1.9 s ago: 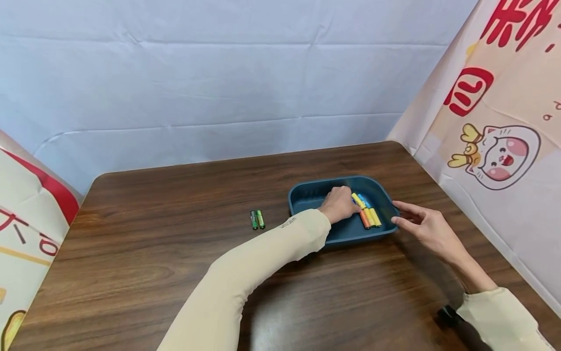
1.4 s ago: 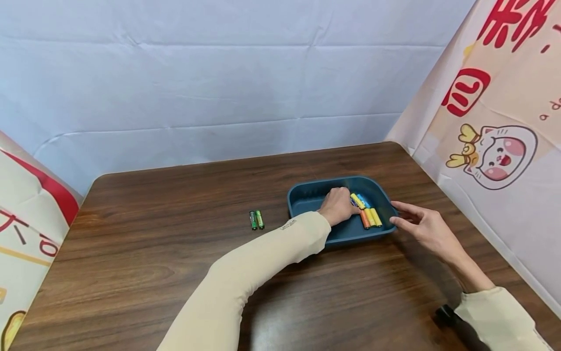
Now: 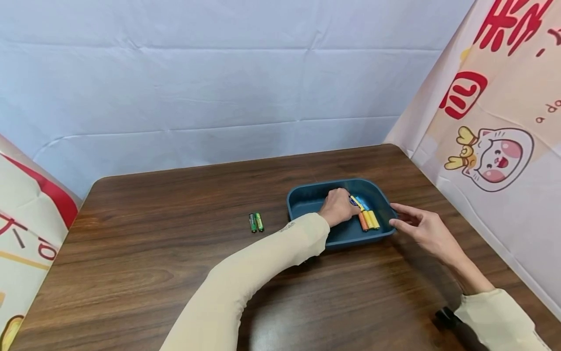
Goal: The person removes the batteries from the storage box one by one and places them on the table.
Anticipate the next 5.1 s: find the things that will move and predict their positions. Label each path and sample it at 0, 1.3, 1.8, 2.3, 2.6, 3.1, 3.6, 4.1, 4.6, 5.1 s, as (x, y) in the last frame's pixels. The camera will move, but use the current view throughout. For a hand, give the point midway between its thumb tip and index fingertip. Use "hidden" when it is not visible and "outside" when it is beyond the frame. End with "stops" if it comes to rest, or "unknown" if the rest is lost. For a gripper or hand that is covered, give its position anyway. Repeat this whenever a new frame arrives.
dark blue battery: (353, 202) (328, 196) (276, 202) (248, 215) (244, 219) (245, 223) stops
left hand: (362, 209) (335, 196) (283, 202) (256, 216) (251, 222) (252, 224) (253, 223) (252, 221) (274, 210) (329, 204)

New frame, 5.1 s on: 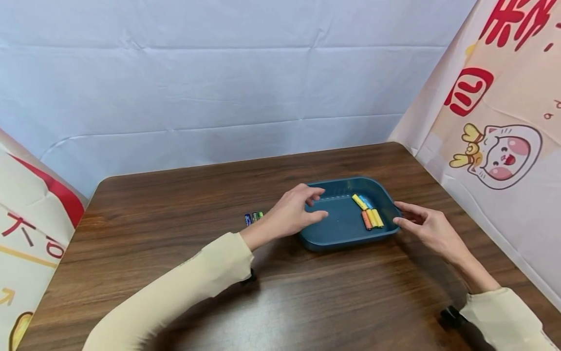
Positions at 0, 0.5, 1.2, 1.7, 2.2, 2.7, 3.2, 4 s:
orange battery: (366, 219) (366, 219) (366, 219) (368, 219) (368, 219) (367, 215) (368, 211) (337, 196)
left hand: (332, 203) (367, 204) (375, 220) (375, 227) (375, 227) (378, 226) (377, 218) (345, 203)

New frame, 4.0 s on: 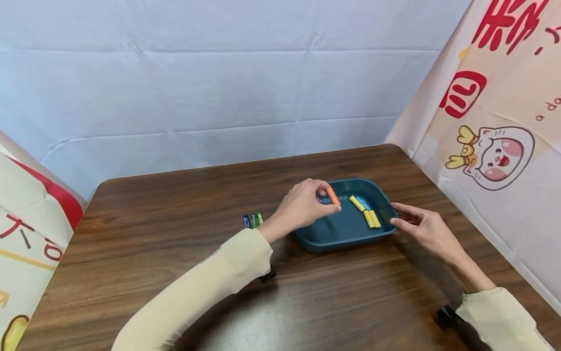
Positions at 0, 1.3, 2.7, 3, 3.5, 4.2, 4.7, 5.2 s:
orange battery: (333, 197) (238, 216) (240, 223) stops
left hand: (342, 204) (246, 219) (248, 225) (247, 225) (252, 212) (322, 198) (365, 204) (374, 212)

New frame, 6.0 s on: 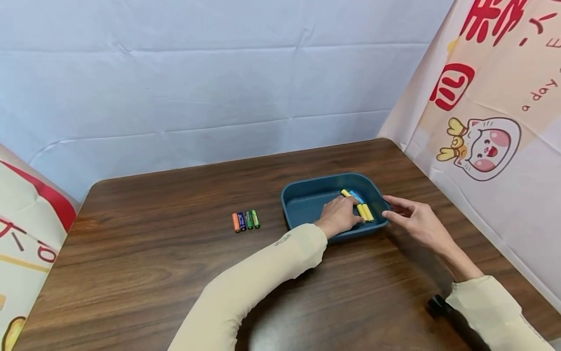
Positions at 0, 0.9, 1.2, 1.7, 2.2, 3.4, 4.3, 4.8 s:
yellow battery: (362, 212) (363, 212) (363, 212) (362, 210) (335, 198) (231, 211) (226, 224) (228, 224)
left hand: (369, 211) (369, 216) (370, 218) (369, 211) (342, 199) (238, 214) (235, 226) (236, 225)

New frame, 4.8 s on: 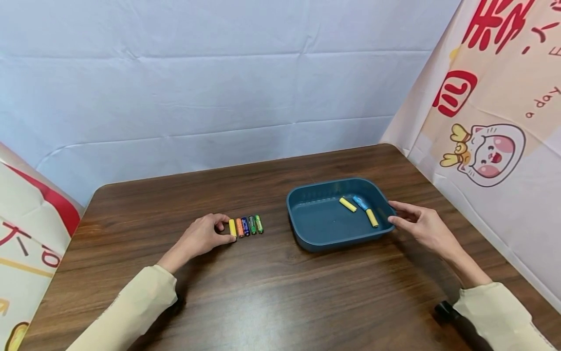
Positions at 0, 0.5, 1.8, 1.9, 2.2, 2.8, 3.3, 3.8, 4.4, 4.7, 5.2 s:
left hand: (240, 229) (240, 229) (310, 196) (324, 195) (346, 193) (355, 198) (355, 211) (356, 212) (356, 213) (358, 210) (362, 199)

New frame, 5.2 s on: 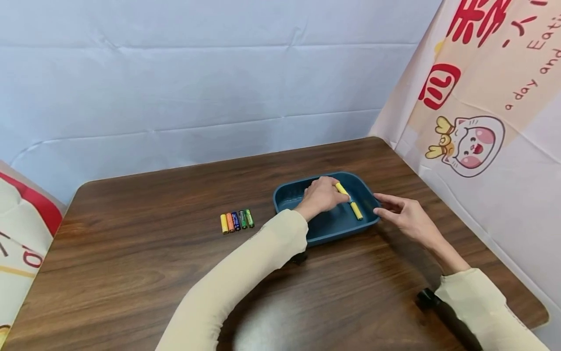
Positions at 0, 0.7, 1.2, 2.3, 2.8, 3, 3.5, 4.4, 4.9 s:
yellow battery: (343, 191) (294, 178) (241, 202) (216, 224) stops
left hand: (351, 192) (303, 179) (249, 202) (226, 225) (227, 224) (227, 223) (240, 197) (355, 181) (366, 199)

